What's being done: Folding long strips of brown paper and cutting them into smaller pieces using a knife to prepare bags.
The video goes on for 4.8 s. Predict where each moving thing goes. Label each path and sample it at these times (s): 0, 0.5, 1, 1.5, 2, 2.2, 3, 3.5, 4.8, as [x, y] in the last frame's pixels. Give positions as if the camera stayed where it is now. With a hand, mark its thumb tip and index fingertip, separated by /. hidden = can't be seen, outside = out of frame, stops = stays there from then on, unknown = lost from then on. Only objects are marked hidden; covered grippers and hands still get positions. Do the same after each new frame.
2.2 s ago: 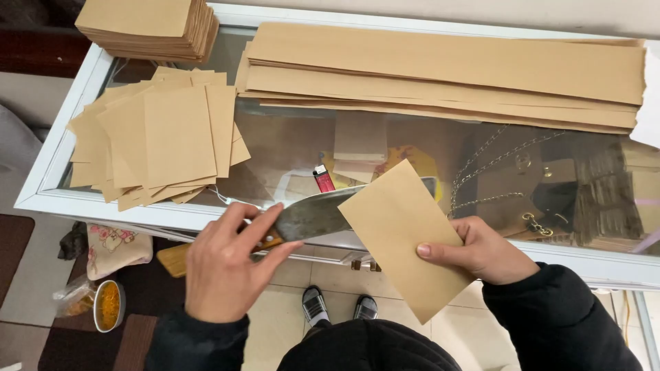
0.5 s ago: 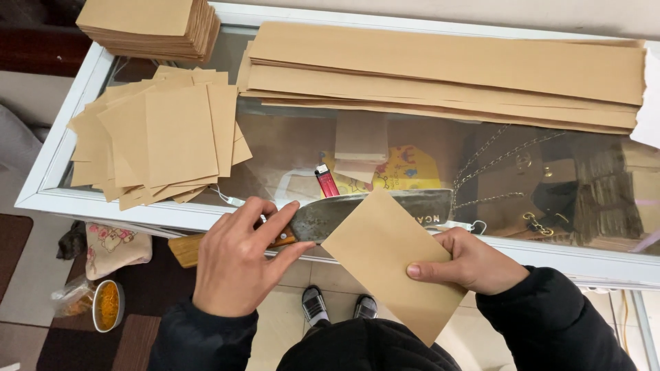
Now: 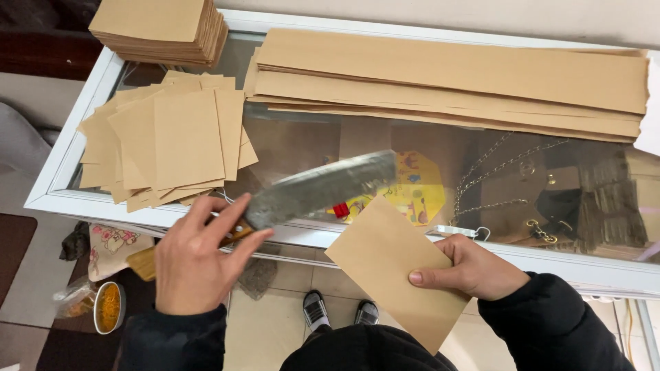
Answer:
large knife with wooden handle: [268, 209] [260, 183] stops
red lighter: [338, 206] [338, 206] [338, 206] [338, 206] [338, 206] [338, 206] [332, 191] [303, 195] [303, 195]
small folded brown paper: [400, 271] [401, 213] [367, 187] [175, 142] [161, 140] stops
long brown paper strip: hidden hidden hidden hidden hidden hidden [436, 72] [451, 100] [331, 161]
left hand: [267, 238]/[243, 198] [267, 200]/[243, 182] [320, 222]/[282, 168] [131, 166]/[98, 132] [252, 203]/[246, 177] [252, 200]/[252, 181] [351, 212]/[347, 196] [354, 176]/[321, 155] [239, 151]/[249, 165]
right hand: [412, 279]/[411, 284] [405, 223]/[390, 224] [363, 195]/[349, 193] [334, 188]/[319, 194] [368, 127]/[367, 121] [379, 83]/[378, 71] [394, 76]/[389, 79] [393, 117]/[390, 115] [540, 173]/[578, 174]

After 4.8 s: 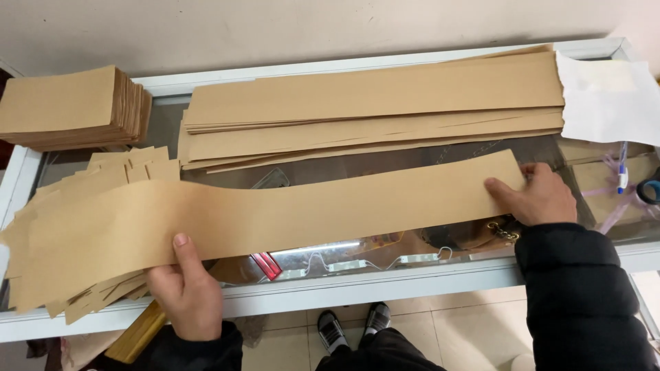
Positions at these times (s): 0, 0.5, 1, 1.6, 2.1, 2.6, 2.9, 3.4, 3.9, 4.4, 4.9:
long brown paper strip: [284, 216] [366, 204] [389, 217] [396, 226] [397, 228] [398, 228] [405, 226] [451, 217] stops
left hand: [180, 236]/[197, 242] [377, 233]/[384, 185] [440, 245]/[426, 202] [458, 245]/[439, 216] [459, 246]/[446, 222] [459, 246]/[446, 222] [430, 238]/[413, 211] [359, 254]/[357, 217] [358, 255]/[360, 220] [366, 261]/[357, 222] [363, 259]/[356, 219]
right hand: [488, 181]/[523, 172] [499, 209]/[494, 221] [490, 217]/[478, 226] [489, 217]/[495, 228] [491, 219]/[490, 228] [491, 219]/[493, 229] [499, 217]/[503, 226] [540, 205]/[549, 217] [543, 206]/[549, 217] [554, 196]/[572, 201] [370, 237]/[361, 215]

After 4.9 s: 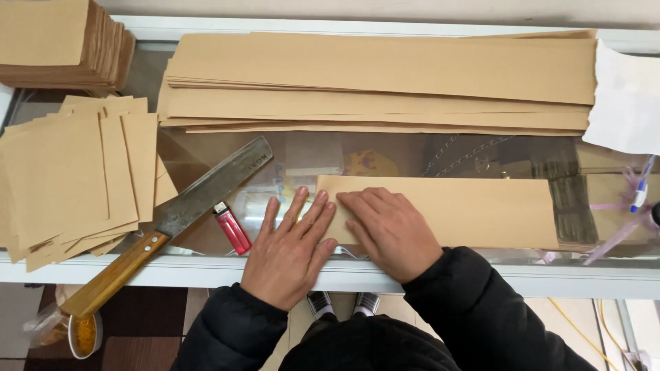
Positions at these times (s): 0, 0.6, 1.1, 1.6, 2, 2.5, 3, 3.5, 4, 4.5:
red lighter: [232, 228] [230, 223] [273, 211] [312, 202] [313, 165] [310, 197] [307, 243] [274, 224] [270, 227] [270, 227]
long brown paper strip: [435, 212] [434, 211] [434, 211] [437, 211] [437, 211] [437, 213] [438, 214] [438, 215] [438, 222] [415, 278]
left hand: [335, 244]/[334, 201] [245, 220]/[226, 215] [276, 222]/[270, 204] [312, 214]/[318, 198] [313, 177]/[310, 161] [309, 211]/[310, 192] [307, 253]/[307, 243] [274, 233]/[249, 197] [297, 230]/[276, 202] [335, 248]/[338, 249]
right hand: [345, 222]/[340, 197] [331, 228]/[330, 204] [328, 233]/[327, 206] [330, 234]/[327, 208] [329, 234]/[326, 210] [335, 230]/[330, 207] [335, 232]/[332, 203] [387, 215]/[408, 171] [401, 206]/[410, 201] [393, 257]/[397, 191]

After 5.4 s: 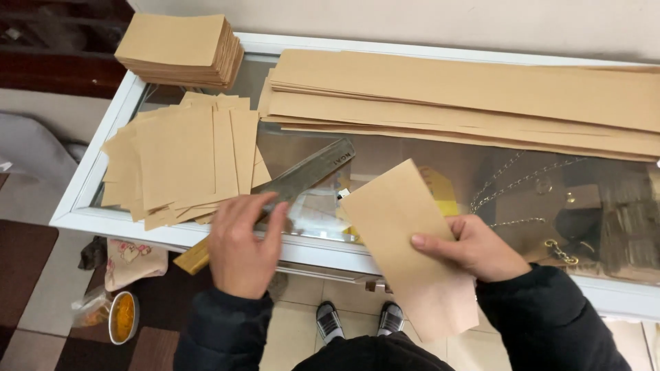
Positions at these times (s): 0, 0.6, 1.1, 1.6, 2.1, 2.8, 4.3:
large knife with wooden handle: [268, 197] [273, 199] [298, 231] [304, 230] [361, 219] [332, 226] [358, 223]
long brown paper strip: [418, 260] [448, 253] [470, 250] [465, 247] [430, 249] [454, 252] [423, 252]
left hand: [285, 208]/[278, 197] [266, 222]/[252, 193] [294, 257]/[279, 225] [300, 254]/[282, 224] [361, 239]/[343, 205] [330, 251]/[309, 216] [361, 242]/[348, 202]
right hand: [405, 244]/[412, 250] [453, 228]/[441, 244] [476, 224]/[464, 238] [471, 224]/[460, 232] [430, 238]/[423, 247] [453, 236]/[441, 243] [426, 248]/[419, 256]

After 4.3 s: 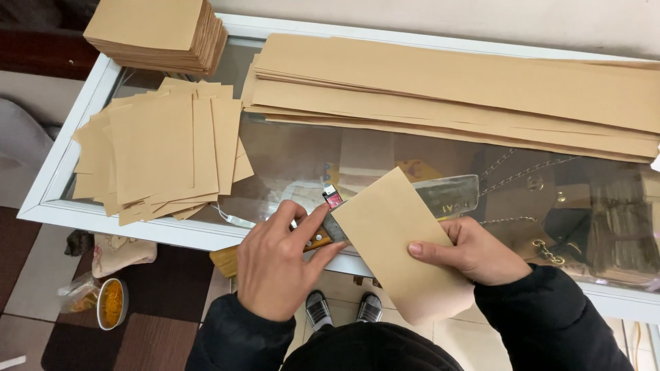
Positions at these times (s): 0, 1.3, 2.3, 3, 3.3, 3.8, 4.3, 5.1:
large knife with wooden handle: [340, 224] [325, 220] [308, 218] [262, 189] stops
red lighter: [336, 204] [336, 204] [336, 204] [336, 204] [346, 211] [301, 202] stops
long brown paper strip: [407, 253] [418, 261] [426, 269] [450, 223] [449, 223] [441, 203] [447, 204] [350, 170]
left hand: [343, 242]/[330, 201] [323, 248]/[304, 210] [304, 247]/[285, 205] [263, 213]/[240, 189] [349, 229]/[347, 209] [373, 209]/[336, 172] [356, 193]/[361, 178] [257, 160]/[259, 165]
right hand: [410, 249]/[404, 256] [424, 252]/[414, 256] [425, 260]/[417, 268] [432, 192]/[447, 192] [428, 185]/[429, 189] [429, 171]/[425, 167] [446, 191]/[450, 138] [471, 221]/[471, 217]

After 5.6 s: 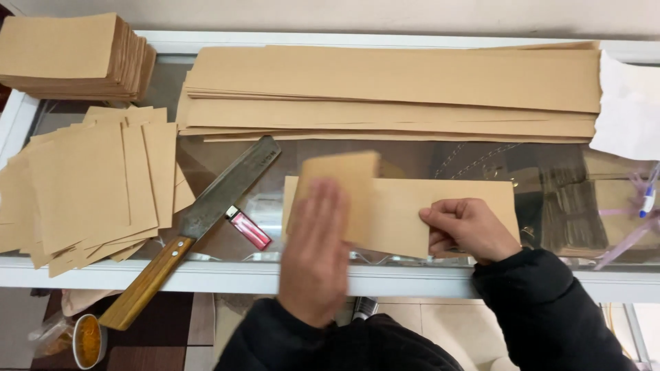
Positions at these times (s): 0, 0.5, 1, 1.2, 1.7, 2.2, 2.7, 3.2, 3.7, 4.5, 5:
red lighter: [249, 228] [249, 228] [249, 228] [249, 228] [249, 228] [249, 228] [249, 228] [249, 228] [249, 228] [259, 232] [280, 214]
long brown paper strip: [356, 209] [368, 212] [374, 214] [375, 214] [375, 216] [374, 217] [372, 216] [396, 209] stops
left hand: [337, 238]/[342, 194] [413, 251]/[401, 211] [346, 230]/[338, 190] [331, 228]/[330, 190] [331, 230]/[331, 192] [331, 229]/[331, 192] [331, 230]/[332, 198] [368, 235]/[355, 193] [369, 238]/[355, 194] [234, 254]/[257, 214] [278, 225]/[281, 203]
right hand: [421, 213]/[428, 227] [422, 205]/[427, 228] [417, 215]/[430, 228] [418, 216]/[433, 229] [419, 218]/[435, 233] [419, 218]/[432, 232] [419, 219]/[424, 230] [442, 204]/[462, 217] [366, 222]/[357, 200] [342, 238]/[345, 208] [342, 240]/[344, 209]

